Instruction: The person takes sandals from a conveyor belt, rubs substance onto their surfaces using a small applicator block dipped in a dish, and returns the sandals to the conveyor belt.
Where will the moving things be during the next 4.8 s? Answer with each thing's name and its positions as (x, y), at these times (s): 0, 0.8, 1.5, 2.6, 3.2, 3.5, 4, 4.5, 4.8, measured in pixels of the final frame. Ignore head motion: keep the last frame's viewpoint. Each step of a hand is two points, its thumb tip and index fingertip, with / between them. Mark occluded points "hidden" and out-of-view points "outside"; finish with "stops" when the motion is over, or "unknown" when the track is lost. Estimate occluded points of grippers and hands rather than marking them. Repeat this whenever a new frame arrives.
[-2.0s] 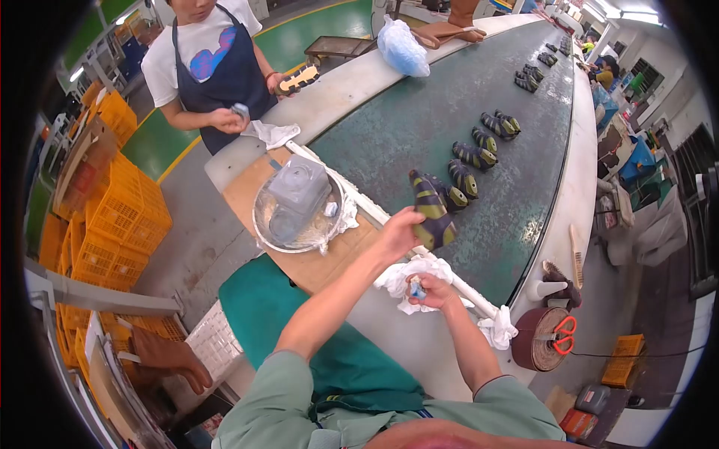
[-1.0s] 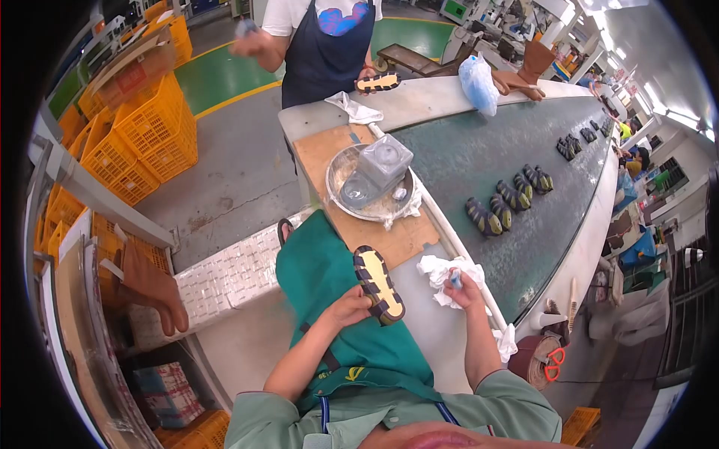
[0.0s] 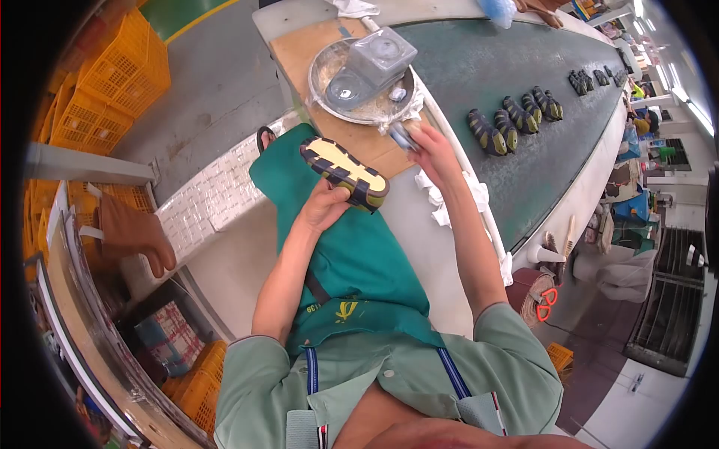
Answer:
navy and olive sandal: (344, 173) (340, 169) (368, 160) (430, 175) (425, 180) (415, 174) (404, 158) (405, 160) (413, 184)
small applicator block with cloth tip: (403, 134) (363, 91) (430, 97) (471, 106) (470, 119) (463, 127) (458, 136) (467, 134) (471, 123)
left hand: (346, 192)/(358, 165) (345, 194)/(358, 166) (368, 160)/(372, 123) (405, 157)/(448, 133) (408, 161)/(443, 136) (397, 154)/(432, 128) (380, 148)/(416, 119) (401, 190)/(409, 138) (414, 223)/(423, 167)
right hand: (416, 132)/(408, 127) (359, 91)/(365, 88) (446, 97)/(434, 81) (478, 119)/(479, 87) (476, 134)/(477, 102) (473, 140)/(468, 106) (467, 152)/(465, 112) (475, 152)/(472, 111) (476, 142)/(478, 106)

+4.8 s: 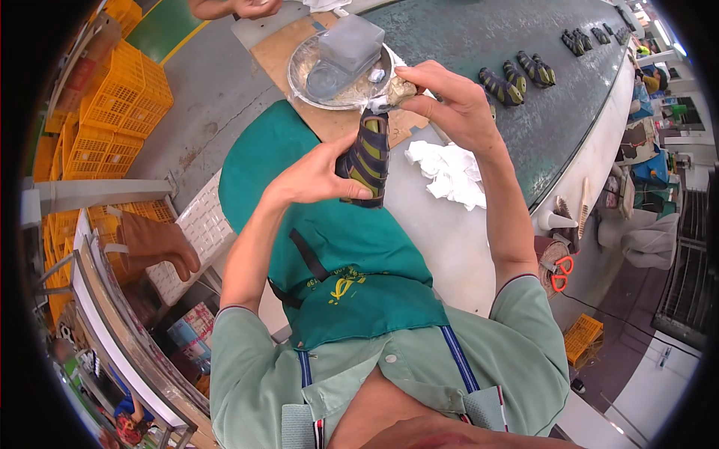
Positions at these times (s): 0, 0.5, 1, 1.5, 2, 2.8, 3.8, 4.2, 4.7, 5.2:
navy and olive sandal: (366, 159) (362, 167) (353, 160) (348, 158) (322, 138) (267, 142) hidden hidden hidden hidden
navy and olive sandal: (465, 114) (465, 114) (465, 114) (465, 114) (465, 114) (465, 114) (465, 114) (465, 114) (465, 114) (454, 124)
small applicator block with cloth tip: (395, 92) (398, 94) (385, 124) (381, 153) (394, 143) (346, 151) (303, 157) (393, 142) (442, 170) (445, 172)
left hand: (370, 195)/(377, 142) (363, 169)/(378, 141) (349, 143)/(367, 137) (345, 138)/(363, 143) (286, 124)/(329, 129) (302, 162)/(257, 120) (169, 332)/(173, 328) (233, 209)/(230, 205) (398, 104)/(397, 96) (457, 105)/(444, 98)
right hand: (408, 109)/(396, 75) (409, 111)/(405, 78) (399, 138)/(393, 106) (397, 164)/(386, 133) (402, 157)/(402, 121) (353, 157)/(352, 135) (312, 154)/(312, 147) (402, 140)/(399, 134) (450, 167)/(436, 161) (454, 171)/(435, 162)

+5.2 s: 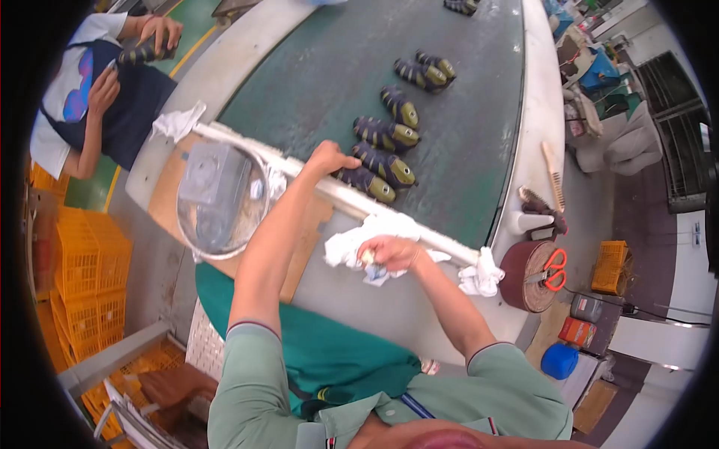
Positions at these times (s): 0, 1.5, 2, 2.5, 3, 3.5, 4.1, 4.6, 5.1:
navy and olive sandal: (366, 183) (220, 353) (191, 343) (223, 336) (235, 346) (236, 347) (225, 328) (222, 309) (220, 321)
small applicator block with cloth tip: (372, 265) (201, 229) (231, 227) (215, 266) (210, 267) (213, 281) (205, 318) (196, 324) (182, 320)
left hand: (359, 162)/(342, 159) (217, 368)/(216, 342) (208, 345)/(176, 327) (222, 324)/(190, 321) (231, 331)/(202, 330) (229, 330)/(201, 326) (221, 319)/(192, 306) (223, 316)/(196, 297) (241, 356)/(212, 321)
right hand: (380, 260)/(358, 256) (207, 239)/(202, 217) (228, 228)/(231, 212) (227, 279)/(207, 237) (224, 278)/(201, 243) (227, 289)/(199, 258) (219, 324)/(187, 296) (211, 330)/(177, 303) (203, 325)/(164, 305)

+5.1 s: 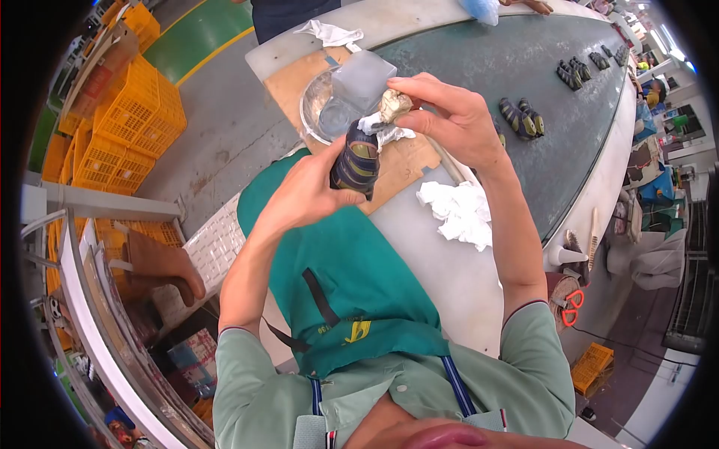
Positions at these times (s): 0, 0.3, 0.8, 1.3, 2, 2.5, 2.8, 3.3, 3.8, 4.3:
navy and olive sandal: (357, 161) (352, 178) (333, 181) (329, 180) (298, 164) (283, 176) (248, 174) (216, 256) hidden hidden
small applicator block with cloth tip: (390, 109) (388, 105) (372, 132) (364, 160) (369, 155) (335, 169) (324, 171) (309, 172) (320, 174) (396, 178)
left hand: (362, 196)/(355, 154) (361, 212)/(359, 167) (333, 175)/(347, 163) (329, 167)/(340, 164) (266, 154)/(306, 153) (257, 174)/(289, 159) (277, 189)/(249, 159) (225, 254)/(223, 251) (137, 369)/(135, 365) (228, 257)/(216, 254)
right hand: (404, 124)/(391, 87) (400, 121)/(388, 85) (384, 148)/(372, 113) (377, 172)/(363, 141) (376, 168)/(373, 134) (344, 180)/(338, 149) (335, 174)/(332, 155) (318, 172)/(320, 164) (330, 172)/(331, 165) (406, 176)/(405, 169)

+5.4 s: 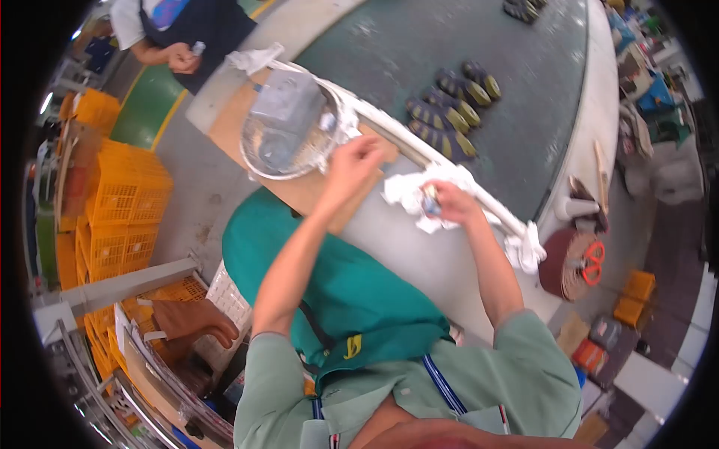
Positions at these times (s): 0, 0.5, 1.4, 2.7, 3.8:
navy and olive sandal: (435, 139) (441, 143) (279, 273) hidden (254, 281)
small applicator block with cloth tip: (430, 201) (432, 200) (424, 198) (254, 226) (240, 266)
left hand: (383, 153)/(377, 140) (441, 127)/(423, 121) (290, 284)/(291, 247) unknown
right hand: (440, 198)/(423, 189) (443, 196)/(422, 190) (433, 195)/(421, 186) (273, 235)/(244, 207) (264, 272)/(220, 249)

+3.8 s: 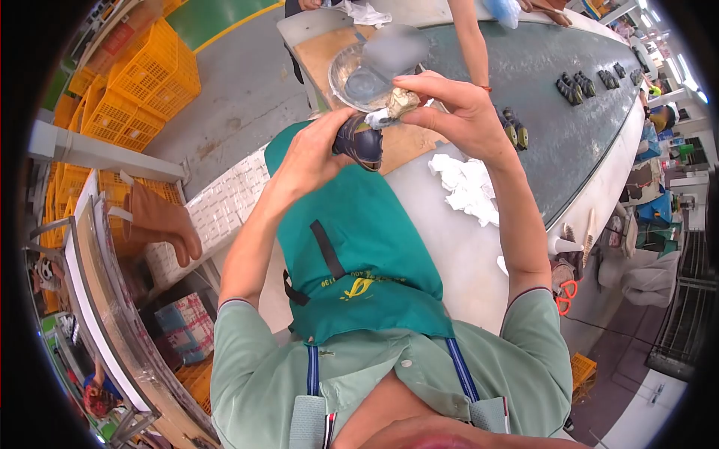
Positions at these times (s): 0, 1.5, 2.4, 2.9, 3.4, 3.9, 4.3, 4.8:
navy and olive sandal: (359, 141) (331, 152) (274, 137) (254, 141) (212, 187) hidden hidden hidden
small applicator block with cloth tip: (397, 106) (364, 129) (338, 121) (316, 133) (270, 144) (293, 128) (347, 138) (459, 166)
left hand: (351, 155)/(357, 111) (333, 138)/(349, 137) (247, 125)/(284, 121) (252, 143)/(257, 119) (237, 189)/(226, 183) (131, 317)/(138, 330) (220, 221)/(219, 219) (325, 120)/(323, 112)
right hand: (411, 122)/(397, 83) (379, 142)/(366, 111) (348, 132)/(344, 96) (323, 139)/(320, 112) (275, 144)/(277, 138) (297, 129)/(295, 122) (355, 138)/(355, 128) (468, 166)/(464, 161)

